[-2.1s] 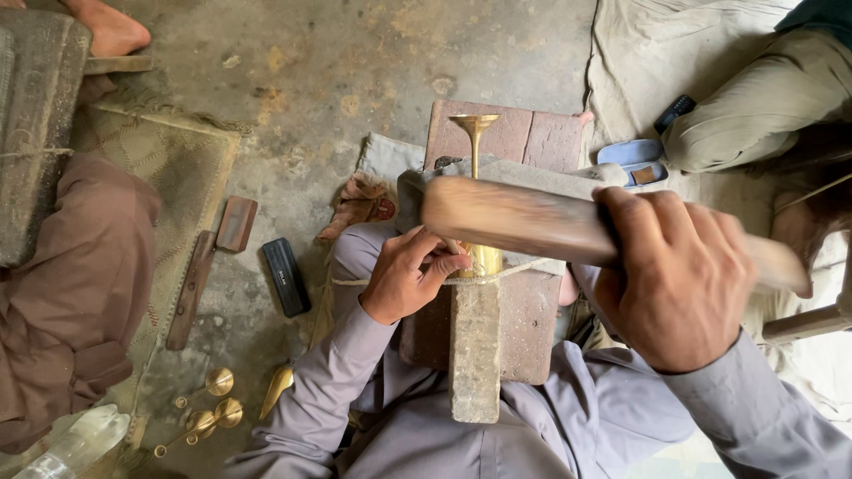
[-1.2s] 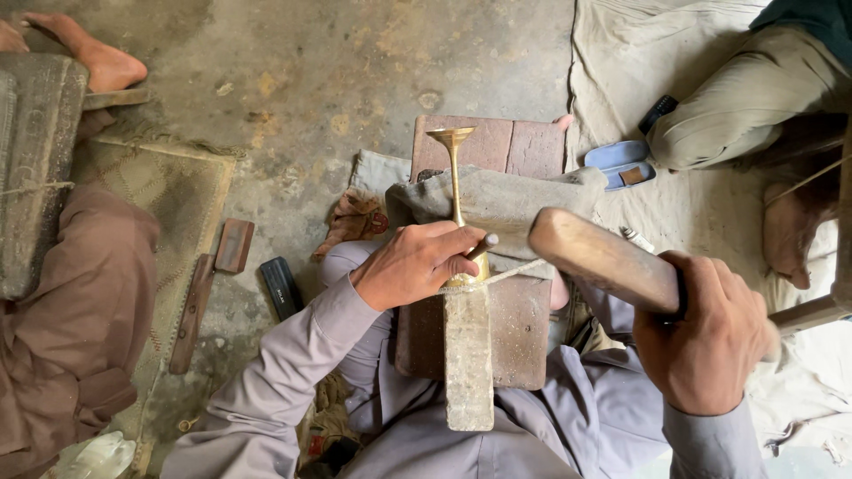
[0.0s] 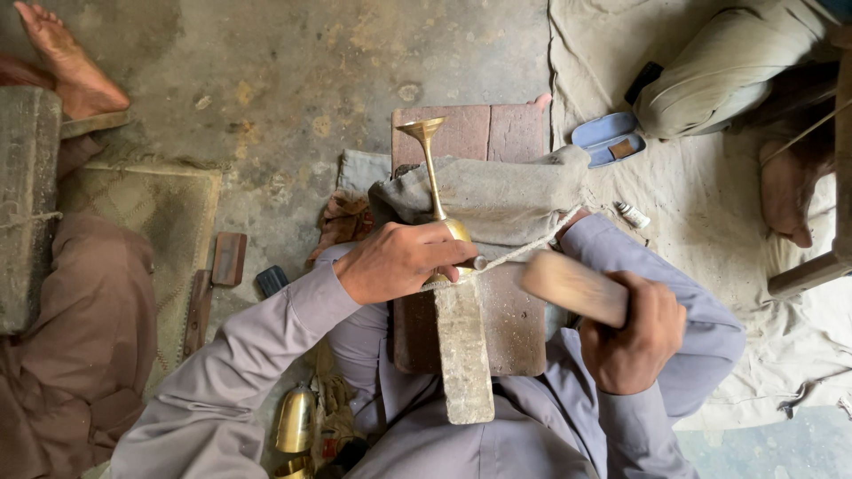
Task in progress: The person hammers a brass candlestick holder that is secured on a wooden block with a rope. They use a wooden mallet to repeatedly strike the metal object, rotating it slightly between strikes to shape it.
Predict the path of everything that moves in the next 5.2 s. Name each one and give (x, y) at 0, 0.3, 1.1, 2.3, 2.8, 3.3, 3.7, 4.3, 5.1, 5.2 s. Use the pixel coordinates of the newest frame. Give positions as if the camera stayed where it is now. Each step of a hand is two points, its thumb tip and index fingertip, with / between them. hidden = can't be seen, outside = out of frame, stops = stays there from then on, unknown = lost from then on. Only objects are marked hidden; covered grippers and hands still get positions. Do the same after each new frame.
wooden mallet stick: (596, 297) (630, 288) (657, 313) (653, 327) (617, 249) (596, 209) (535, 161) (573, 155) (563, 163) (494, 164)
small engraving chisel: (469, 262) (466, 252) (470, 277) (470, 282) (384, 219) (415, 211) (408, 209) (417, 219) (403, 226) (398, 228)
left hand: (453, 273)/(471, 254) (451, 269)/(466, 241) (448, 271)/(471, 266) (445, 271)/(475, 264) (407, 232)/(392, 213) (434, 223)/(420, 204) (430, 220)/(415, 205) (434, 221)/(417, 215) (424, 228)/(412, 224) (422, 228)/(410, 229)
right hand: (601, 305)/(617, 279) (610, 295)/(640, 267) (603, 287)/(646, 268) (606, 279)/(652, 266) (595, 291)/(641, 252) (610, 238)/(618, 163) (550, 162)/(512, 102) (529, 149)/(502, 110) (505, 160)/(479, 125) (511, 168)/(466, 118)

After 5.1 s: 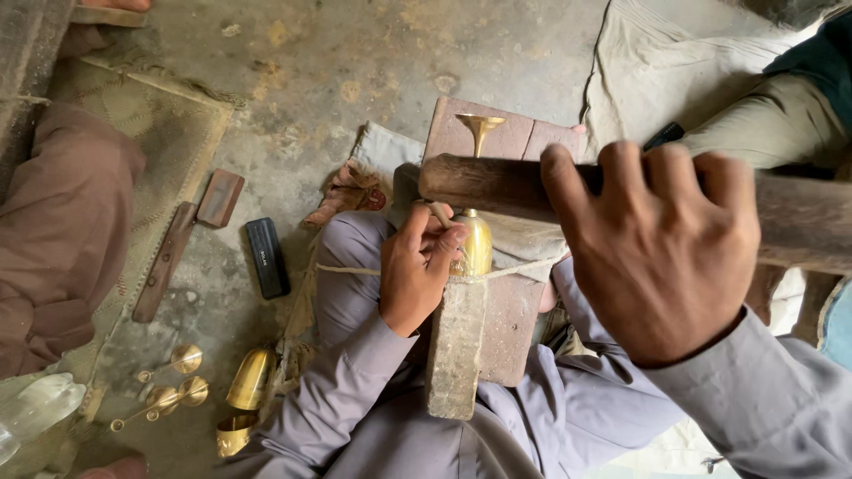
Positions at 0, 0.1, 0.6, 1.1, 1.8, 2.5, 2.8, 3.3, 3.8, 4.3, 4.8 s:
wooden mallet stick: (646, 206) (576, 188) (640, 225) (561, 211) (647, 235) (638, 241) (675, 248) (653, 260) (681, 269) (666, 306) (650, 260)
small engraving chisel: (442, 218) (436, 220) hidden hidden hidden hidden hidden hidden hidden (432, 200) (519, 183)
left hand: (464, 227)/(450, 218) (462, 226)/(446, 223) (468, 232)/(448, 237) (471, 238)/(458, 238) (473, 243)/(461, 233) (470, 248)/(455, 238) (470, 250)/(455, 249) (471, 253)/(446, 254) (480, 250)/(458, 248) (458, 212)/(441, 204) (523, 212)/(517, 185)
right hand: (585, 186)/(570, 144) (591, 196)/(564, 134) (580, 206)/(567, 159) (577, 214)/(561, 160) (583, 209)/(575, 179) (613, 212)/(609, 185) (625, 214)/(609, 179) (640, 230)/(627, 203) (637, 244)/(630, 209) (663, 317)/(649, 263) (644, 300)/(668, 257)

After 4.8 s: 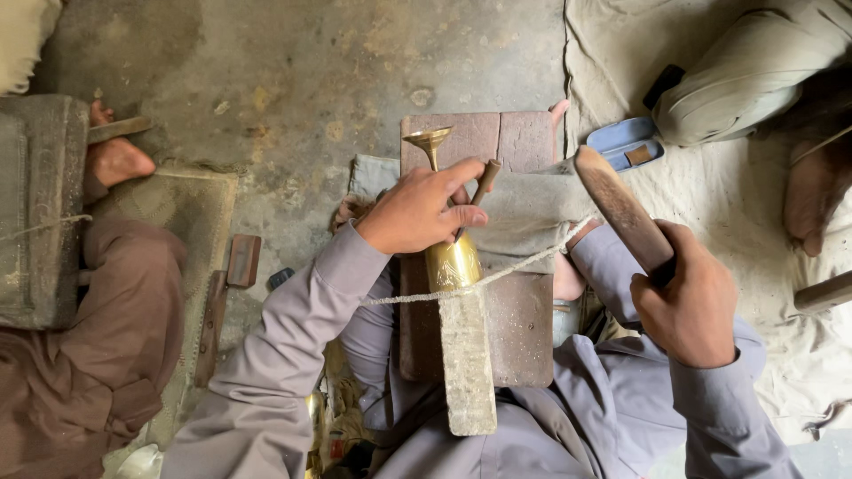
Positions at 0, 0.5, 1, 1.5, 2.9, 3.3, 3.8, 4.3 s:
wooden mallet stick: (639, 233) (628, 218) (608, 224) (640, 194) (643, 206) (629, 207) (626, 197) (611, 210)
small engraving chisel: (481, 189) (498, 209) (498, 205) (492, 205) (481, 219) (474, 222) (465, 220) (452, 232)
left hand: (489, 216)/(480, 191) (497, 232)/(500, 197) (497, 230)/(505, 194) (494, 233)/(494, 192) (485, 246)/(483, 214) (481, 249)/(469, 217) (474, 244)/(468, 213) (467, 245)/(458, 225)
right hand: (643, 275)/(656, 226) (640, 254)/(640, 207) (625, 255)/(621, 212) (624, 257)/(634, 211) (648, 236)/(646, 186) (659, 237)/(642, 186) (642, 222)/(649, 190) (630, 214)/(620, 176)

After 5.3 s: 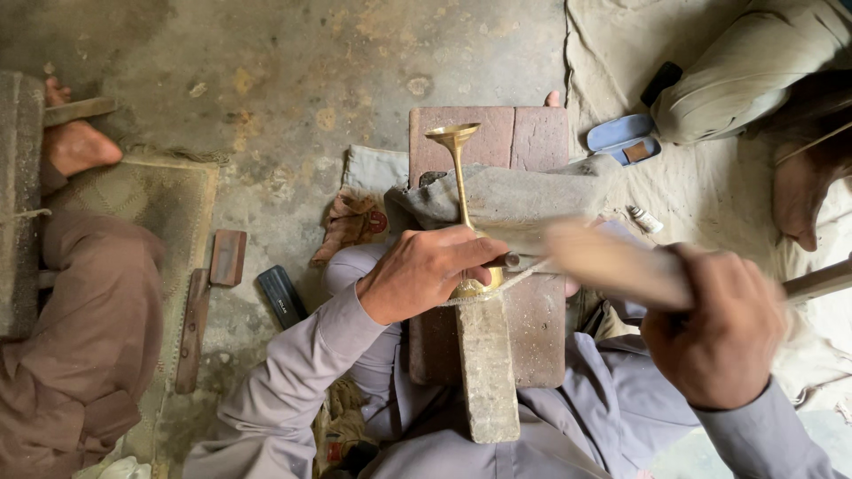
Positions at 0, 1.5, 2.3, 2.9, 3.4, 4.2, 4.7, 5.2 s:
wooden mallet stick: (652, 279) (649, 251) (606, 230) (572, 220) (614, 212) (538, 198) (571, 200) (576, 196)
small engraving chisel: (498, 262) (475, 258) (461, 254) (449, 255) (446, 255) (436, 254) (434, 257) (435, 262)
left hand: (485, 273)/(513, 238) (488, 270)/(479, 248) (471, 264)/(464, 258) (465, 267)/(454, 260) (461, 263)/(453, 261) (456, 262)/(449, 264) (451, 262)/(447, 263) (449, 263)/(447, 262)
right hand: (667, 293)/(678, 258) (665, 251)/(646, 221) (607, 245)/(620, 211) (599, 243)/(590, 187) (573, 207)/(590, 184) (550, 202)/(546, 162) (538, 202)/(554, 171) (544, 189)/(553, 169)

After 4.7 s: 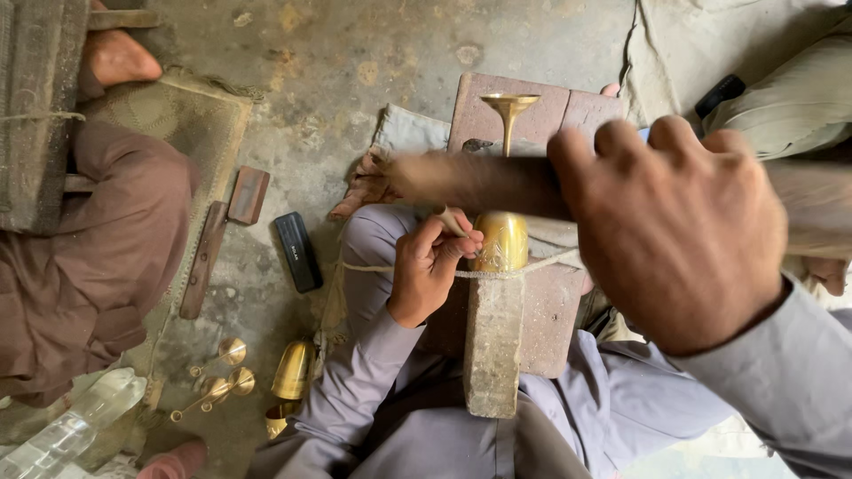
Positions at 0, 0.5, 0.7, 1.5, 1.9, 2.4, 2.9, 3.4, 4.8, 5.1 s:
wooden mallet stick: (619, 193) (627, 189) (625, 189) (638, 280) (658, 376) (637, 360) (717, 241) (782, 242) (749, 258) (751, 246)
small engraving chisel: (455, 228) (454, 233) (452, 232) (420, 228) (413, 236) (463, 219) (485, 225) (494, 229) (564, 190) (572, 210)
left hand: (472, 236)/(467, 236) (470, 237)/(467, 235) (471, 238)/(463, 234) (452, 247)/(444, 238) (432, 251)/(423, 227) (490, 229)/(470, 222) (511, 234)/(491, 227) (521, 240)/(501, 236) (564, 219)/(562, 176) (556, 230)/(581, 193)
right hand: (583, 188)/(608, 159) (595, 175)/(609, 156) (589, 191)/(606, 159) (630, 270)/(619, 231) (620, 389)/(652, 378) (611, 353)/(638, 340) (723, 278)/(773, 206) (750, 224)/(726, 156) (743, 302)/(772, 251) (728, 286)/(767, 238)

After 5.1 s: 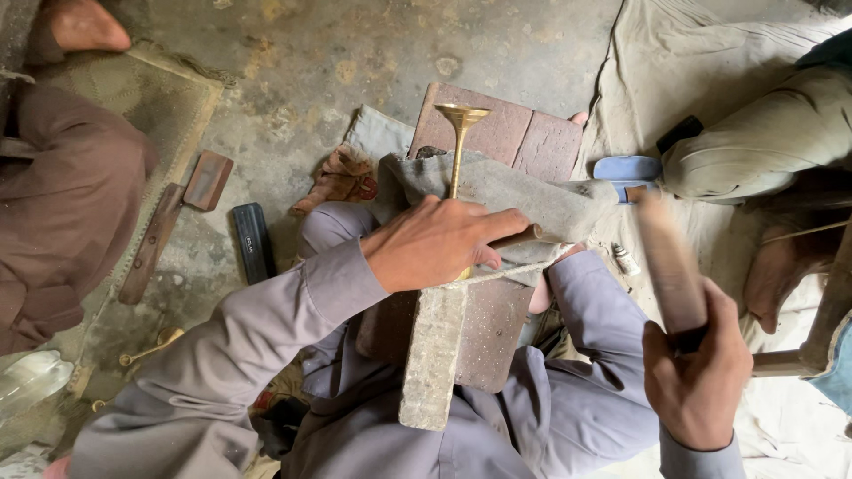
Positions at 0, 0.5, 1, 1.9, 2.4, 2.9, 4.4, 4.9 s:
wooden mallet stick: (679, 286) (627, 280) (666, 276) (501, 268) (582, 295) (600, 246) (586, 362) (565, 387)
small engraving chisel: (513, 238) (510, 237) (504, 239) (418, 217) (399, 217) (414, 238) (507, 289) (496, 320)
left hand: (497, 257)/(522, 221) (491, 255)/(507, 223) (482, 254)/(495, 226) (424, 238)/(427, 209) (426, 237)/(408, 206) (443, 242)/(424, 231) (471, 270)/(521, 289) (478, 294)/(488, 302)
right hand: (656, 324)/(694, 280) (641, 316)/(649, 265) (631, 311)/(666, 276) (490, 327)/(488, 263) (549, 338)/(570, 297) (618, 262)/(617, 197) (562, 361)/(597, 347) (544, 360)/(569, 354)

